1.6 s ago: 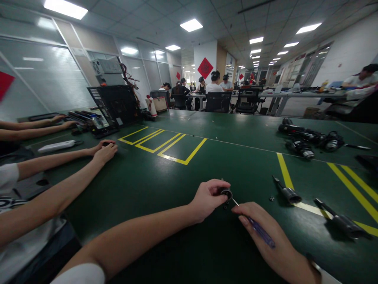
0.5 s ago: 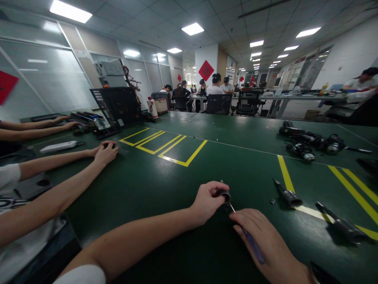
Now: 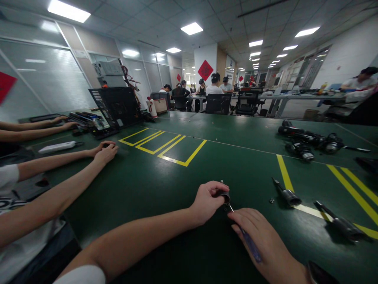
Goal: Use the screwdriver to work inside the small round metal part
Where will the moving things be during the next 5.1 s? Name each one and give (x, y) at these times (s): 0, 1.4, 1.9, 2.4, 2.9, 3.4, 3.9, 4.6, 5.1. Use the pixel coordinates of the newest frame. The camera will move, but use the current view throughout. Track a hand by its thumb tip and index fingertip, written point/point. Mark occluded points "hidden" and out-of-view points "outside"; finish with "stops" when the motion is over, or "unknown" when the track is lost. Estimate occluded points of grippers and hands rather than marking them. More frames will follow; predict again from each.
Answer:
purple-handled screwdriver: (246, 235) (252, 223) (251, 227) (260, 215) (260, 216) (256, 224) (252, 224) (249, 226) (254, 214)
dark round metal part: (224, 199) (223, 191) (223, 192) (223, 192) (224, 193) (224, 190) (226, 196) (225, 198) (222, 191)
left hand: (227, 200)/(230, 191) (224, 199)/(229, 183) (225, 199)/(228, 183) (225, 198)/(229, 183) (224, 198)/(229, 184) (224, 196)/(227, 182) (228, 200)/(232, 188) (227, 197)/(232, 189) (223, 194)/(226, 183)
right hand: (238, 230)/(228, 220) (241, 223)/(232, 214) (241, 223)/(238, 230) (247, 208)/(243, 217) (248, 209)/(246, 224) (243, 221)/(238, 219) (241, 223)/(231, 209) (240, 226)/(230, 212) (243, 207)/(238, 216)

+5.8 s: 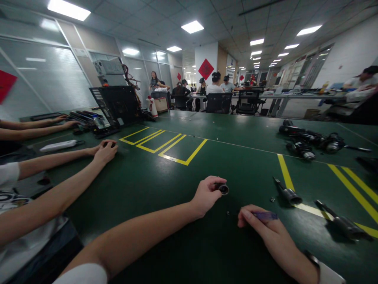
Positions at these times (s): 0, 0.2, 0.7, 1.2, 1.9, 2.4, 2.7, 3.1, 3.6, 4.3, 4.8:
purple-handled screwdriver: (255, 215) (258, 214) (257, 218) (252, 222) (249, 226) (250, 227) (256, 219) (266, 217) (272, 209) stops
dark round metal part: (223, 189) (224, 189) (228, 193) (228, 194) (226, 194) (213, 177) (214, 169) (227, 170) (234, 185) (236, 187) (237, 187)
left hand: (224, 194)/(227, 182) (225, 194)/(226, 181) (230, 198)/(230, 185) (227, 198)/(230, 190) (225, 197)/(229, 192) (216, 183)/(217, 170) (218, 177)/(217, 164) (239, 175)/(230, 169) (245, 192)/(237, 188) stops
right hand: (244, 208)/(241, 223) (248, 209)/(242, 219) (244, 214)/(235, 208) (241, 219)/(231, 209) (239, 223)/(229, 210) (241, 226)/(230, 214) (243, 216)/(234, 212) (257, 206)/(248, 217) (266, 203)/(259, 204) (260, 199)/(253, 207) (259, 199)/(252, 206)

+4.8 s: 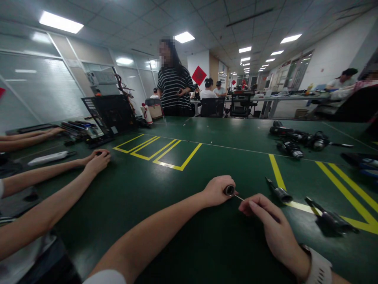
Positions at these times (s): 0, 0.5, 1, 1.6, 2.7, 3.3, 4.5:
right hand: (249, 201)/(244, 208) (249, 199)/(244, 206) (251, 197)/(245, 203) (251, 196)/(245, 202) (251, 194)/(246, 201) (251, 195)/(245, 201) (248, 197)/(244, 205)

